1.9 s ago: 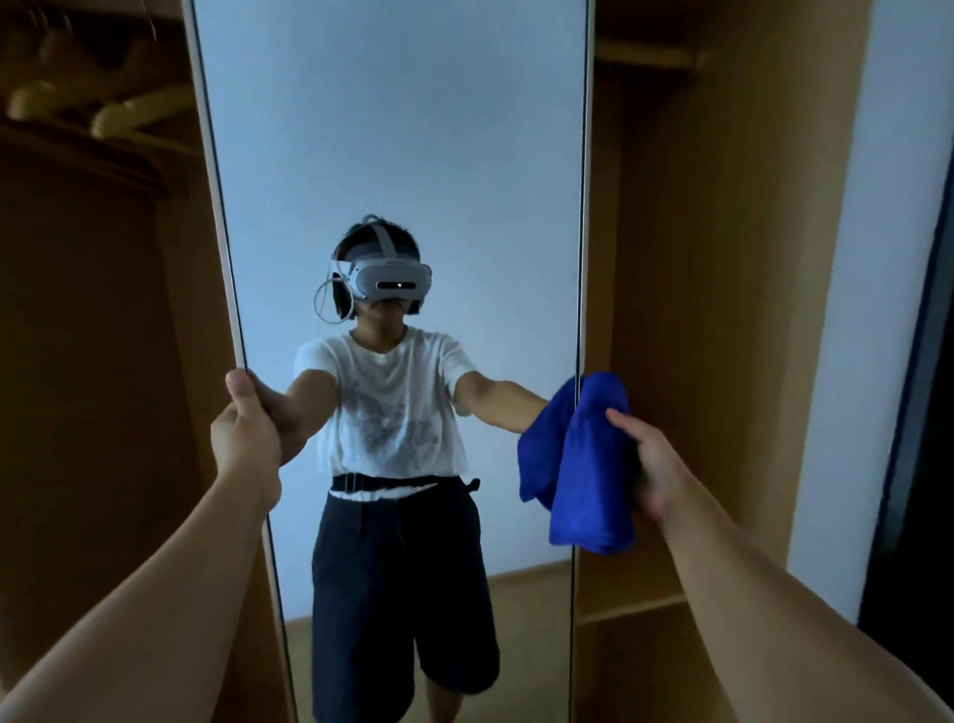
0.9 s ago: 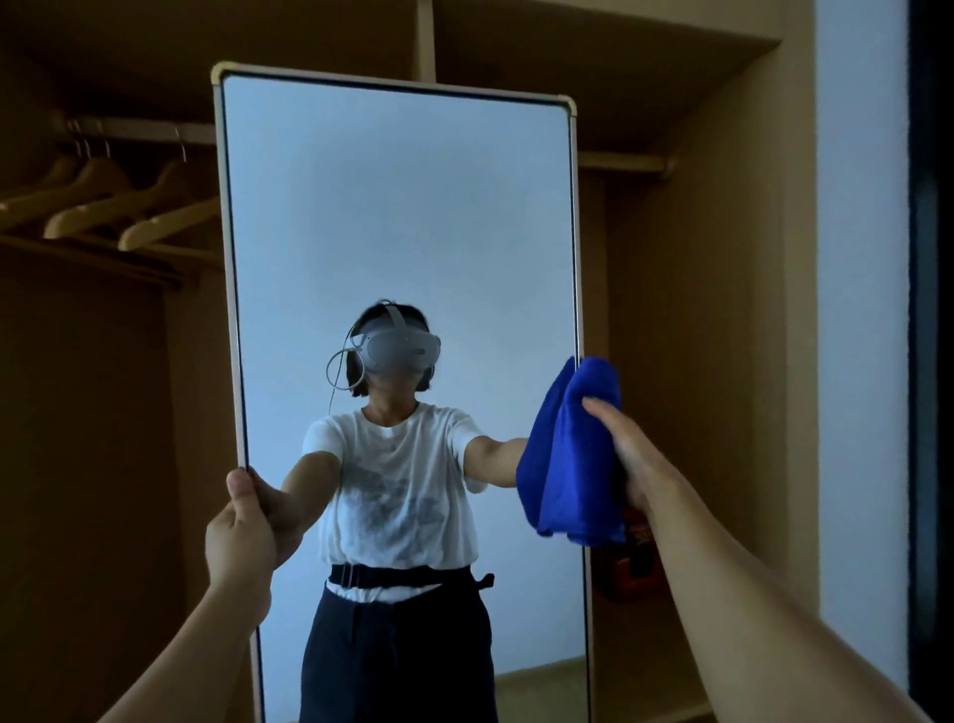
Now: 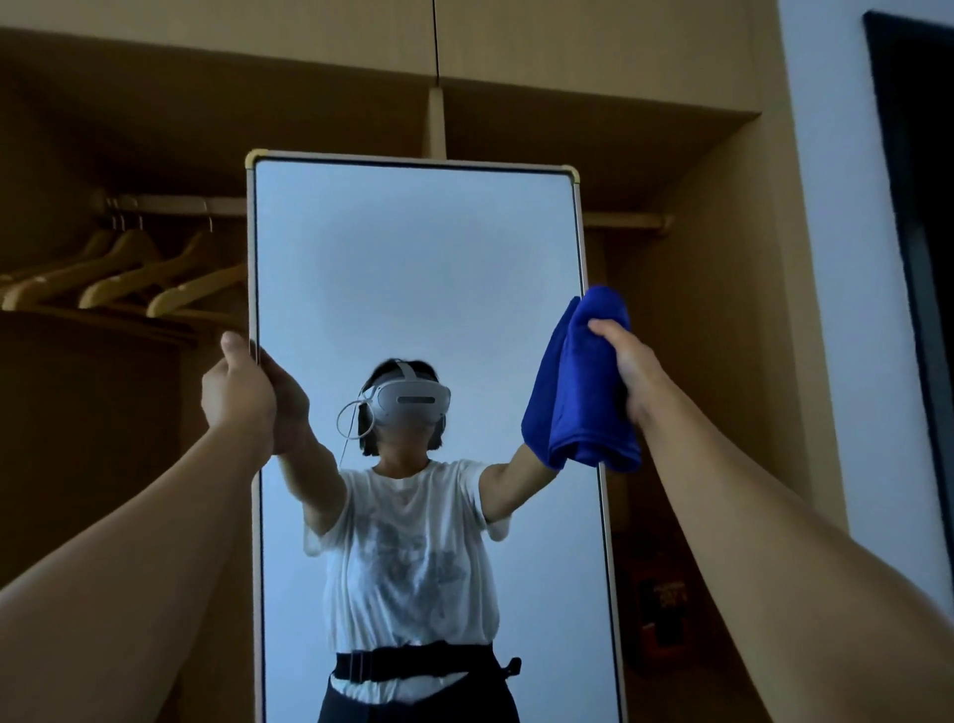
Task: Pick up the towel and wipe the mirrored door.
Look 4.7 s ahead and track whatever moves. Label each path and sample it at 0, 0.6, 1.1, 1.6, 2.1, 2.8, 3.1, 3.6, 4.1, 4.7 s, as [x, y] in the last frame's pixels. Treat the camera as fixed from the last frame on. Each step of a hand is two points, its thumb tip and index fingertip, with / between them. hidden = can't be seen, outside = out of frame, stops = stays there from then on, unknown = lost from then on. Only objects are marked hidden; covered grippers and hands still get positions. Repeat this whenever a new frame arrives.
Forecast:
blue towel: [592, 382] [584, 279] [570, 200] [469, 195] [432, 196] [352, 182] [259, 206] [257, 329] [240, 458] [250, 492]
left hand: [220, 336]/[257, 352] [225, 288]/[258, 314] [225, 283]/[270, 316] [226, 278]/[276, 316] [227, 277]/[275, 314] [224, 274]/[270, 322] [232, 278]/[272, 320] [206, 340]/[249, 328] [136, 411]/[243, 396] [162, 427]/[222, 463]
right hand: [580, 320]/[590, 339] [566, 211]/[579, 241] [554, 135]/[575, 156] [409, 138]/[432, 155] [370, 126]/[407, 120] [275, 106]/[322, 113] [173, 204]/[177, 153] [170, 322]/[191, 263] [161, 415]/[213, 356] [584, 451]/[607, 426]

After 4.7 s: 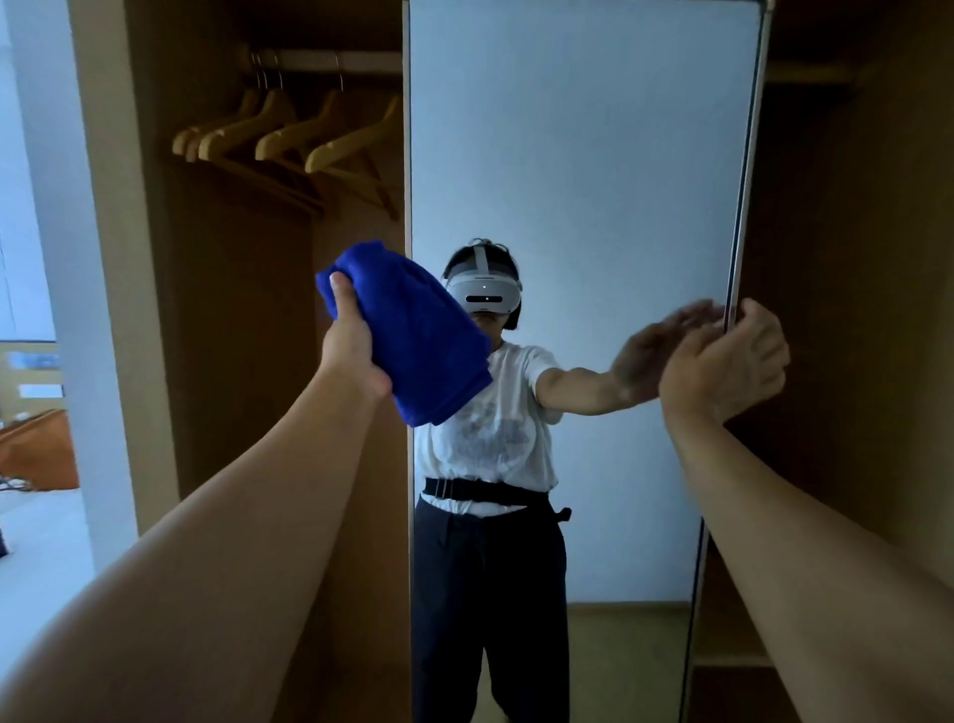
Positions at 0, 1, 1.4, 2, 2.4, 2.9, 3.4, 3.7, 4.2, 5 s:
blue towel: [405, 331] [401, 412] [408, 439] [403, 584] [408, 624] outside outside outside outside outside
left hand: [341, 264]/[381, 305] [407, 365]/[406, 378] [430, 412]/[418, 408] [430, 591]/[424, 561] [432, 633]/[421, 596] outside/[414, 711] outside outside outside outside
right hand: [719, 327]/[749, 306] [736, 375]/[706, 377] [734, 394]/[699, 399] [725, 502]/[709, 500] [690, 623]/[680, 632] [691, 668]/[670, 681] outside outside outside outside

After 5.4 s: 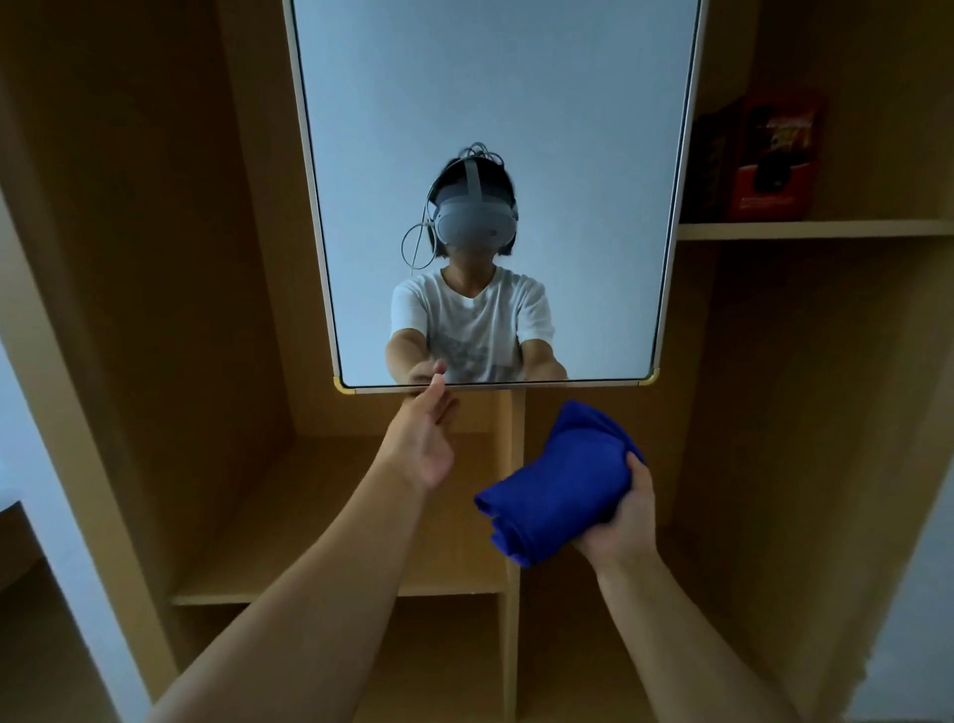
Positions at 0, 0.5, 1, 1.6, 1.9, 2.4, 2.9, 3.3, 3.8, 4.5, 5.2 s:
blue towel: [562, 484] [525, 465] [494, 464] [643, 442] [708, 411] [710, 277] [696, 339] [727, 122] [692, 307] [667, 419] [546, 430]
left hand: [447, 376]/[458, 369] [438, 391]/[455, 389] [442, 393]/[462, 401] [438, 395]/[453, 392] [440, 395]/[453, 388] [440, 397]/[455, 391] [441, 397]/[456, 391] [442, 396]/[453, 389] [442, 395]/[452, 386] [440, 393]/[454, 388] [442, 400]/[455, 400]
right hand: [616, 445]/[583, 444] [580, 415]/[542, 411] [506, 418]/[471, 413] [702, 400]/[667, 389] [766, 349]/[712, 357] [676, 223]/[665, 231] [662, 283]/[672, 283] [693, 53]/[687, 74] [662, 257]/[674, 254] [706, 363]/[672, 373] [561, 380]/[559, 401]

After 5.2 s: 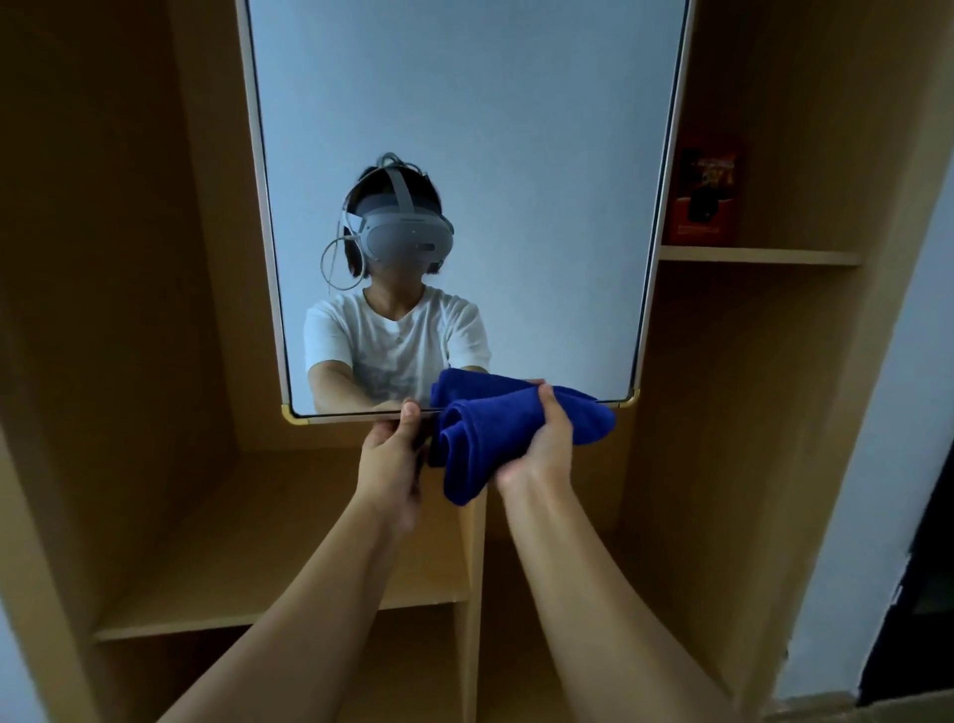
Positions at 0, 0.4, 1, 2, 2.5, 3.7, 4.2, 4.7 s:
blue towel: [514, 431] [514, 428] [496, 496] [474, 565] [472, 557] [450, 515] [456, 420] [470, 409]
left hand: [416, 402]/[428, 402] [415, 404]/[430, 404] [496, 451]/[489, 458] [450, 505]/[441, 492] [458, 504]/[447, 481] [258, 308]/[298, 340] [265, 303]/[302, 334] [282, 299]/[316, 333]
right hand: [530, 382]/[525, 404] [534, 382]/[527, 400] [512, 447]/[479, 441] [500, 503]/[513, 511] [484, 486]/[474, 505] [445, 486]/[513, 460] [433, 437]/[436, 386] [459, 439]/[442, 391]

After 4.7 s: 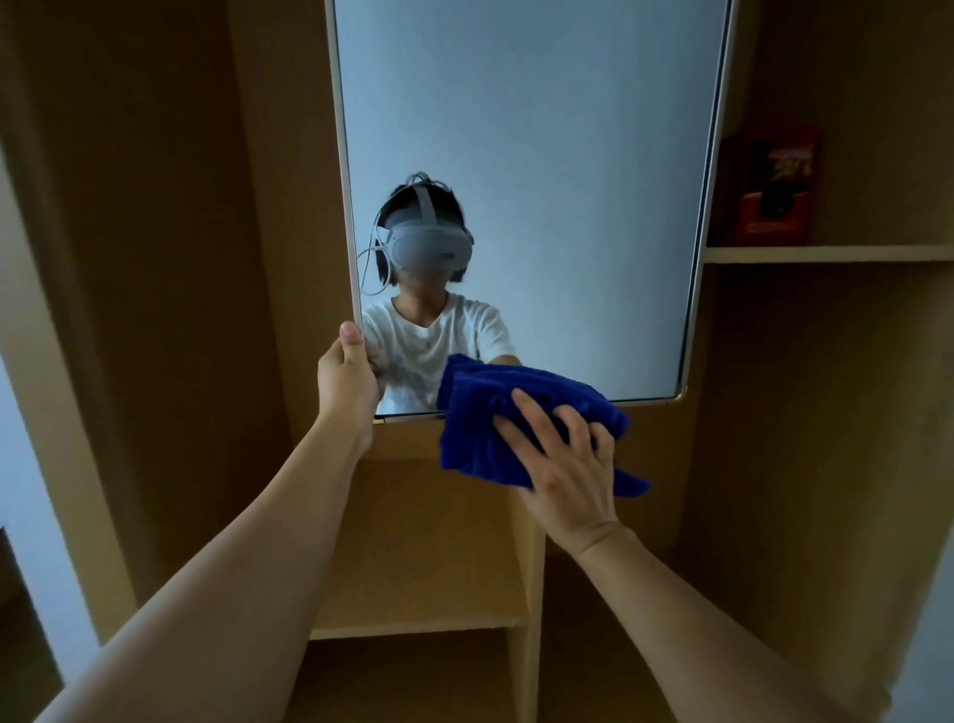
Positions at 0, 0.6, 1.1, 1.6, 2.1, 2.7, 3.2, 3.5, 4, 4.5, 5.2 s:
blue towel: [534, 428] [578, 259] [545, 383] [502, 209] [441, 358] [566, 382] [631, 283] [605, 169] [523, 23] [479, 230] outside
left hand: [344, 318]/[376, 351] [349, 316]/[377, 339] [350, 317]/[377, 328] [357, 332]/[378, 348] [323, 325]/[382, 342] [362, 328]/[388, 344] [352, 331]/[370, 343] unknown
right hand: [521, 460]/[504, 409] [556, 284]/[577, 217] [520, 429]/[505, 368] [457, 234]/[467, 162] [421, 397]/[394, 343] [550, 421]/[521, 371] [599, 322]/[607, 265] [561, 199]/[577, 139] [477, 55]/outside [476, 268]/[420, 230] outside

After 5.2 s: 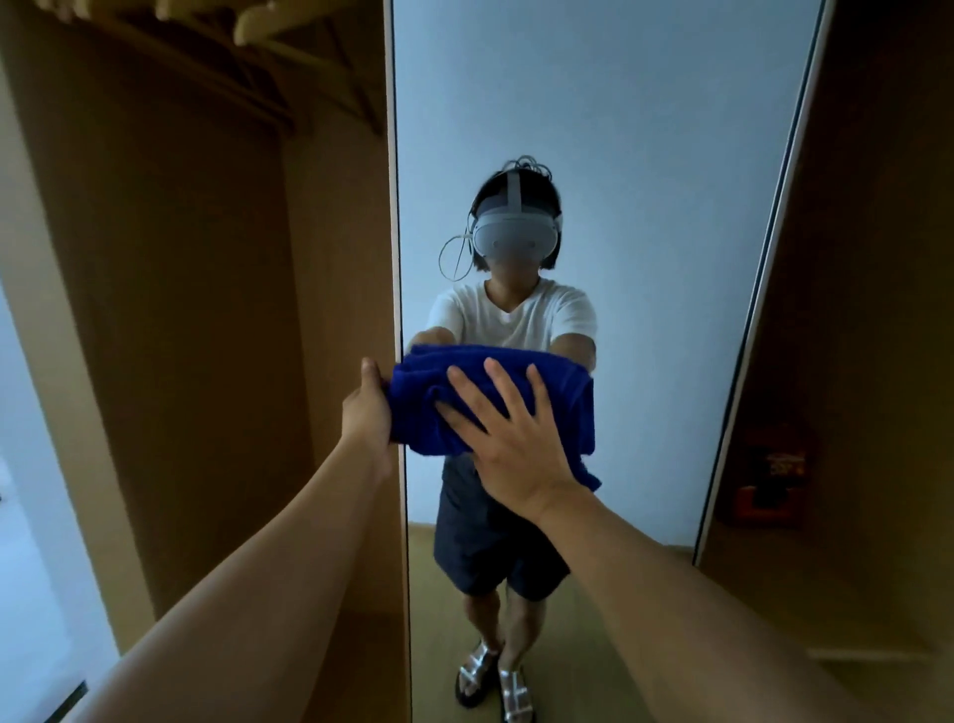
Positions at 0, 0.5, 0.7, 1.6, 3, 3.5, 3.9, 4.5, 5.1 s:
blue towel: [495, 405] [505, 294] [522, 238] [492, 94] outside [784, 30] [687, 141] [594, 134] [530, 347]
left hand: [372, 358]/[403, 381] [362, 326]/[401, 362] [370, 248]/[404, 282] [377, 244]/[414, 287] [375, 243]/[414, 291] [371, 246]/[408, 287] [377, 241]/[407, 283] [377, 244]/[404, 286] [375, 246]/[391, 271]
right hand: [471, 436]/[441, 391] [486, 329]/[453, 275] [491, 273]/[470, 213] [446, 137]/[443, 54] outside [731, 4]/outside [629, 146]/[683, 88] [535, 172]/[560, 100] [495, 377]/[493, 321]

